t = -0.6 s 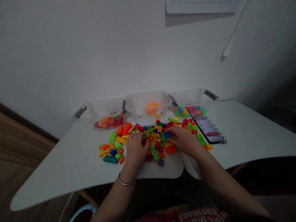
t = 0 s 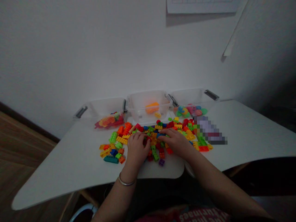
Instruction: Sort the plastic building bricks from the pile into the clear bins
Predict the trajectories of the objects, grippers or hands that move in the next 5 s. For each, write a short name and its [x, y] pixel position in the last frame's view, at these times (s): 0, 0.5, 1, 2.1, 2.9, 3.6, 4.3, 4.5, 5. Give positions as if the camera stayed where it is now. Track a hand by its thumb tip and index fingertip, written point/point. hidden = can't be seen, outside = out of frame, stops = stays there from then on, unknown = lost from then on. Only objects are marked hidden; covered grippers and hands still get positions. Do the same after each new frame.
light blue brick: [160, 135] [166, 129] [169, 98] [160, 113] stops
small green brick: hidden hidden hidden hidden hidden hidden [161, 140] [160, 141] [117, 118]
left hand: [148, 139]/[148, 137] [148, 139]/[148, 137] [147, 140]/[147, 137] [148, 140]/[147, 137] [148, 140]/[148, 137] [148, 138]/[150, 134] [161, 143]/[161, 140] [158, 143]/[159, 142] [118, 119]/[114, 113]
right hand: [166, 139]/[157, 139] [167, 133]/[168, 127] [172, 101]/[170, 95] [165, 117]/[162, 114] [164, 146]/[159, 145] [163, 146]/[161, 142] [163, 142]/[163, 143] [163, 143]/[162, 142] [162, 147]/[163, 147]

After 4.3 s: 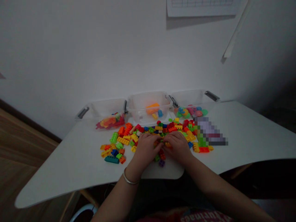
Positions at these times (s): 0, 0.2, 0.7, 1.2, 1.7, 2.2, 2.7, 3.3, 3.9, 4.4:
small green brick: [161, 141] [161, 141] [118, 118] [114, 121] hidden hidden hidden hidden hidden hidden
small green brick: hidden hidden hidden hidden hidden hidden hidden [162, 139] [157, 140] [104, 109]
left hand: [161, 143]/[162, 140] [159, 143]/[160, 142] [119, 120]/[116, 114] [110, 114]/[114, 111] [112, 116]/[115, 114] [121, 116]/[119, 108] [154, 145]/[157, 139] [161, 146]/[162, 143] [155, 142]/[157, 134] [108, 110]/[110, 108]

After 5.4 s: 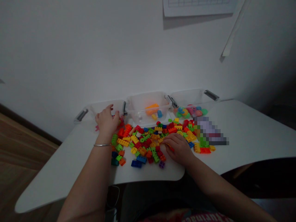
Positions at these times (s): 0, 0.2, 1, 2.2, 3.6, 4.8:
small red brick: [141, 131] [141, 131] [141, 131] [161, 142] hidden hidden
left hand: [117, 111]/[113, 106] [120, 113]/[114, 104] [141, 132]/[141, 130] [156, 143]/[157, 134] [144, 136]/[145, 137] [145, 137]/[146, 139]
right hand: [166, 144]/[162, 145] [166, 144]/[162, 145] [166, 144]/[163, 144] [165, 144]/[162, 141] [190, 105]/[187, 105] [170, 132]/[172, 126]

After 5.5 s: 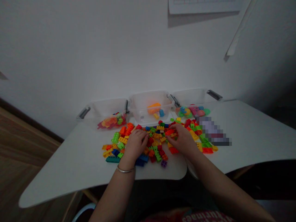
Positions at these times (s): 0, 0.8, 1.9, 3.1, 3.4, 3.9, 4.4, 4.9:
red-orange brick: [169, 132] [164, 141] [138, 112] [150, 111] stops
dark red brick: hidden hidden hidden hidden hidden [145, 135] [137, 123] [134, 107]
left hand: [148, 135]/[149, 138] [162, 143]/[164, 139] [138, 109]/[140, 108] [150, 141]/[151, 137] [150, 143]/[151, 137] [147, 137]/[148, 130] [138, 122]/[137, 122] [136, 109]/[138, 103]
right hand: [168, 135]/[169, 129] [164, 142]/[168, 142] [165, 141]/[163, 140] [168, 141]/[164, 140] [166, 142]/[163, 143] [166, 142]/[163, 143] [167, 142]/[164, 144] [168, 141]/[164, 141]

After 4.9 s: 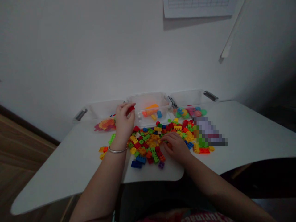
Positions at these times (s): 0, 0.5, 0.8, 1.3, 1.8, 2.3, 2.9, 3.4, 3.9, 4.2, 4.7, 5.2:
dark red brick: [131, 109] [137, 113] [140, 114] [145, 117] stops
left hand: [132, 110]/[135, 105] [146, 113]/[144, 111] [143, 114]/[145, 110] [143, 116]/[144, 104] [148, 142]/[151, 142] [153, 153]/[152, 145] [150, 148]/[150, 142] [146, 142]/[147, 140] [152, 147]/[153, 144] [153, 145]/[154, 144] [153, 143]/[155, 143] [152, 140]/[152, 140]
right hand: [165, 142]/[161, 142] [165, 143]/[161, 143] [165, 142]/[162, 144] [164, 142]/[161, 144] [163, 145]/[156, 144] [164, 145]/[156, 141] [161, 147]/[157, 143] [158, 153]/[155, 151] [159, 153]/[154, 146] [160, 151]/[156, 145] stops

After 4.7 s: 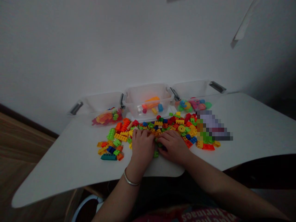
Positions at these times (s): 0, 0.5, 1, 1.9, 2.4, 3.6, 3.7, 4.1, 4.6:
small yellow brick: hidden hidden [154, 132] [98, 100] hidden [108, 116] [108, 116] [108, 116] hidden
small lime brick: hidden hidden hidden hidden hidden [138, 137] [137, 137] [131, 129] hidden
left hand: [153, 140]/[154, 139] [152, 137]/[152, 137] [153, 134]/[154, 135] [102, 102]/[101, 95] [109, 109]/[111, 113] [139, 138]/[137, 134] [139, 138]/[137, 135] [135, 130]/[136, 126] [110, 104]/[111, 100]

